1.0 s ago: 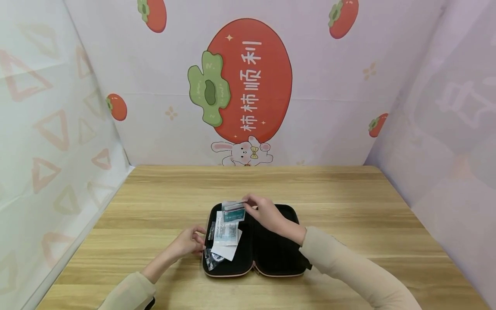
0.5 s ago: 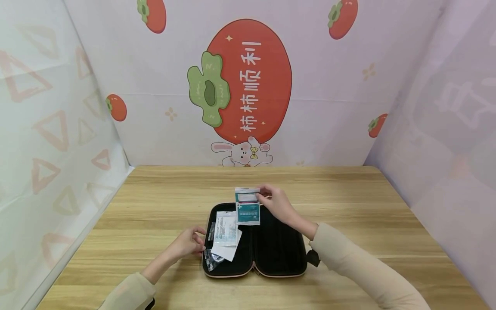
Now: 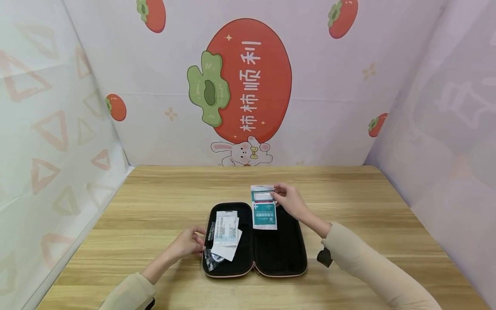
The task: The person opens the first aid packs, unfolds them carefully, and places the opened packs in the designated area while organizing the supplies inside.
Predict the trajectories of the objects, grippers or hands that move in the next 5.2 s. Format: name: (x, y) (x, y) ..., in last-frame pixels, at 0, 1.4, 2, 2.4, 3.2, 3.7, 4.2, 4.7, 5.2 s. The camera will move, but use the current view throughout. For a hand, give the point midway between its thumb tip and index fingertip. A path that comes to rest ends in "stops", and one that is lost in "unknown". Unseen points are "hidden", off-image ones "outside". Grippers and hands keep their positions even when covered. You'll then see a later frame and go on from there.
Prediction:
teal and white sachet: (264, 208) (294, 222) (292, 226) (287, 226) (276, 228) (274, 229) (268, 229) stops
right hand: (271, 192) (300, 206) (299, 212) (293, 213) (282, 216) (284, 217) (278, 217) (278, 215) (270, 213)

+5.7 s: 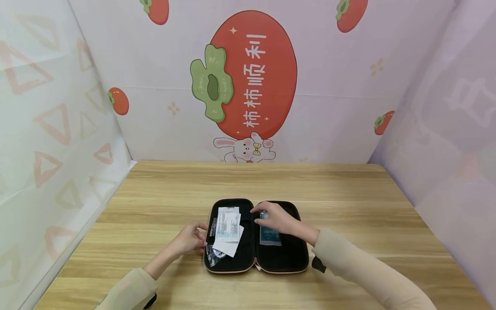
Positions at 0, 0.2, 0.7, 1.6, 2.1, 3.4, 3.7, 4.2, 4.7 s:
teal and white sachet: (228, 224) (228, 224) (228, 224) (227, 224) (227, 222) (242, 206) (249, 206) (263, 206) (280, 212)
right hand: (253, 218) (246, 221) (235, 229) (229, 234) (230, 230) (249, 208) (252, 204) (266, 201) (282, 206)

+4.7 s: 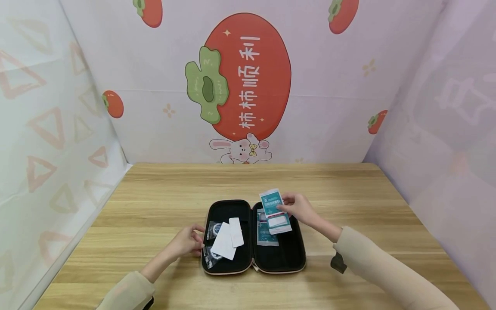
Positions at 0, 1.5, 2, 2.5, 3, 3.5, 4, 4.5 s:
teal and white sachet: (276, 212) (295, 236) (293, 239) (284, 242) (286, 242) (278, 244) (272, 244) (270, 244)
right hand: (278, 206) (300, 228) (295, 231) (288, 232) (295, 233) (288, 236) (284, 236) (282, 237)

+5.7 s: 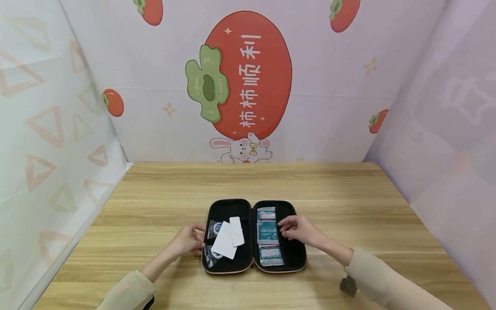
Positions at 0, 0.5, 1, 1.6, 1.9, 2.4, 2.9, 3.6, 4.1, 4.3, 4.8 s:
narrow white wrapped bandage: (236, 231) (236, 231) (236, 231) (236, 231) (236, 231) (237, 232) (237, 231) (236, 227) (238, 222) (238, 220) (247, 217)
right hand: (281, 232) (267, 230) (254, 230) (242, 232) (239, 234) (235, 237) (235, 240) (236, 238) (239, 227) (240, 221) (245, 211)

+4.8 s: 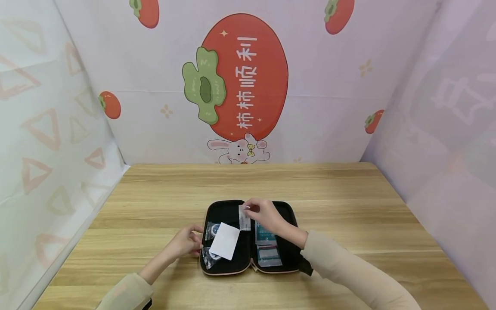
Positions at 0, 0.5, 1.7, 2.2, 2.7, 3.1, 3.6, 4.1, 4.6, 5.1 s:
narrow white wrapped bandage: (245, 218) (254, 217) (278, 218) (283, 221) (285, 225) (283, 227) (281, 227) (277, 227) (271, 228) (270, 228)
right hand: (243, 212) (252, 208) (281, 208) (284, 211) (284, 214) (284, 216) (280, 216) (278, 218) stops

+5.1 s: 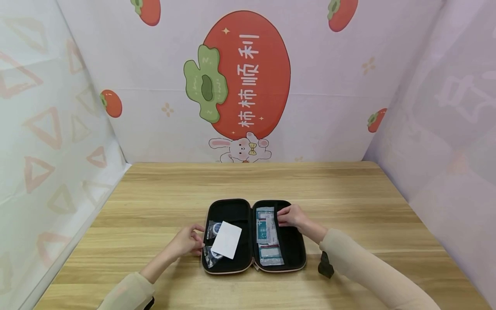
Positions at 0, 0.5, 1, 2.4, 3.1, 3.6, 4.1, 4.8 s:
right hand: (277, 219) (280, 217) (279, 214) (239, 238) (228, 250) (226, 252) (224, 252) (227, 245)

